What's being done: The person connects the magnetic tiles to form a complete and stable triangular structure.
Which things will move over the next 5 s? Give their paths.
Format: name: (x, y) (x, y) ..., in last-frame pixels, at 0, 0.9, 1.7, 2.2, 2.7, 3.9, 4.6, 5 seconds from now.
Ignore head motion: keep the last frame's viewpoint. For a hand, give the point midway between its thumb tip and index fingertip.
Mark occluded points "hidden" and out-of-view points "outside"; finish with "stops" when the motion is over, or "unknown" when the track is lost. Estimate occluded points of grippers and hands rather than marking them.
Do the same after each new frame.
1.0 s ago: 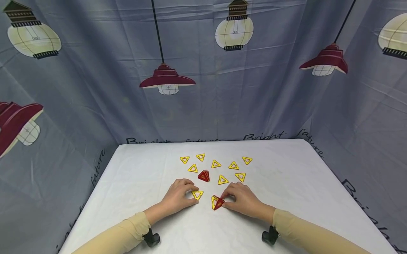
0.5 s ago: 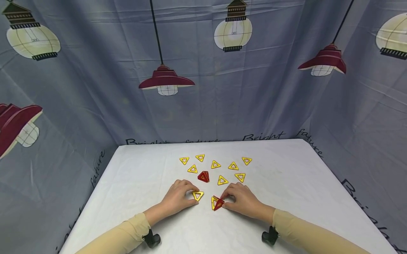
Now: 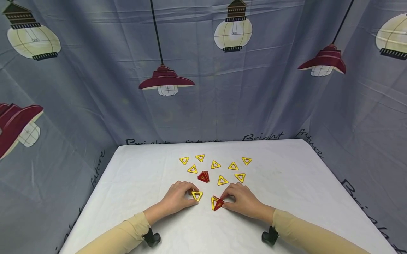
yellow and red triangular magnetic tile: (198, 196) (198, 198) (198, 200) (202, 200) (207, 201) (212, 201) (211, 201) (204, 198)
red magnetic tile pyramid: (218, 203) (217, 203) (217, 203) (217, 203) (216, 202) (215, 201) (214, 201) (206, 198)
left hand: (202, 199) (202, 199) (202, 201) (208, 200) (213, 201) (217, 201) (216, 202) (207, 199)
right hand: (225, 204) (226, 204) (225, 204) (225, 205) (224, 204) (221, 203) (221, 203) (215, 201)

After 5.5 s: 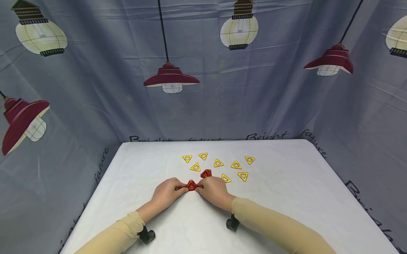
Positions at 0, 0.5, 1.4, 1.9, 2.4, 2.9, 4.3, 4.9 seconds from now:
yellow and red triangular magnetic tile: (190, 186) (178, 177) hidden hidden hidden hidden hidden hidden
red magnetic tile pyramid: (191, 186) (179, 177) (173, 176) stops
yellow and red triangular magnetic tile: (226, 179) (226, 179) (226, 179) (226, 179) (226, 179) (226, 180) (205, 205) (207, 208)
left hand: (191, 190) (178, 181) (177, 168) (203, 173) (222, 187) (235, 194) (209, 218) (211, 220)
right hand: (200, 189) (189, 183) (198, 179) (227, 172) (244, 174) (252, 179) (248, 183) (248, 183)

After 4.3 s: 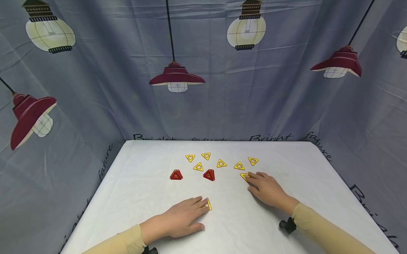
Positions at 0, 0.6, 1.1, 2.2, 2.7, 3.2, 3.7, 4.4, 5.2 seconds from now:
yellow and red triangular magnetic tile: (245, 176) (245, 176) (245, 176) (247, 177) (247, 178) (247, 180) (244, 180) (239, 185) (227, 199)
left hand: (211, 218) (214, 221) (213, 207) stops
right hand: (251, 184) (251, 184) (251, 183) (252, 178) (252, 181) (250, 183) (247, 182) (242, 188) (230, 202)

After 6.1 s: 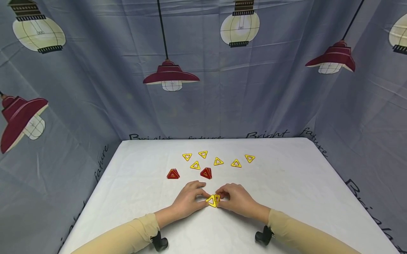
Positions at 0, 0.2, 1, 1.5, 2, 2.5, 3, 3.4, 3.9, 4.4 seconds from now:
yellow and red triangular magnetic tile: (195, 166) (195, 166) (195, 166) (195, 166) (196, 167) (192, 174) (190, 187) (193, 196) (197, 196) (196, 195)
left hand: (212, 202) (212, 202) (214, 200) (201, 175) (200, 176) (197, 183) (190, 197) (193, 205) (199, 202) (202, 198)

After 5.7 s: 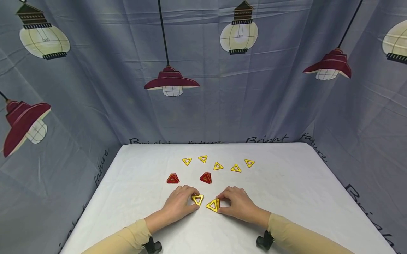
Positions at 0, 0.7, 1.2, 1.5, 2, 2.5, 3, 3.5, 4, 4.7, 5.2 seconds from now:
yellow and red triangular magnetic tile: (198, 200) (197, 197) (198, 199) (197, 199) (205, 198) (209, 198) (210, 200) (210, 201) (211, 200) (212, 205) (212, 205)
left hand: (202, 202) (202, 200) (204, 203) (203, 202) (210, 201) (214, 201) stops
right hand: (221, 206) (221, 206) (221, 206) (221, 206) (221, 203) (220, 202) (219, 202) (218, 203) (219, 204) (222, 201) (225, 198)

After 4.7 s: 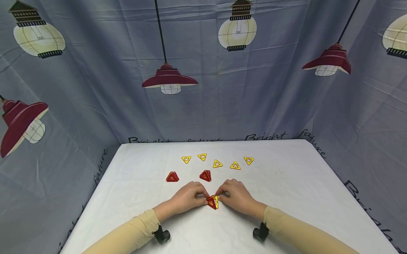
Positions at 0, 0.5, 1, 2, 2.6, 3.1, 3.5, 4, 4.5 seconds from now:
yellow triangular magnetic tile: (235, 166) (235, 166) (235, 166) (235, 169) (236, 183) (234, 195) stops
right hand: (221, 199) (224, 195) (239, 182) (240, 177) (240, 192) (237, 209) (238, 199) stops

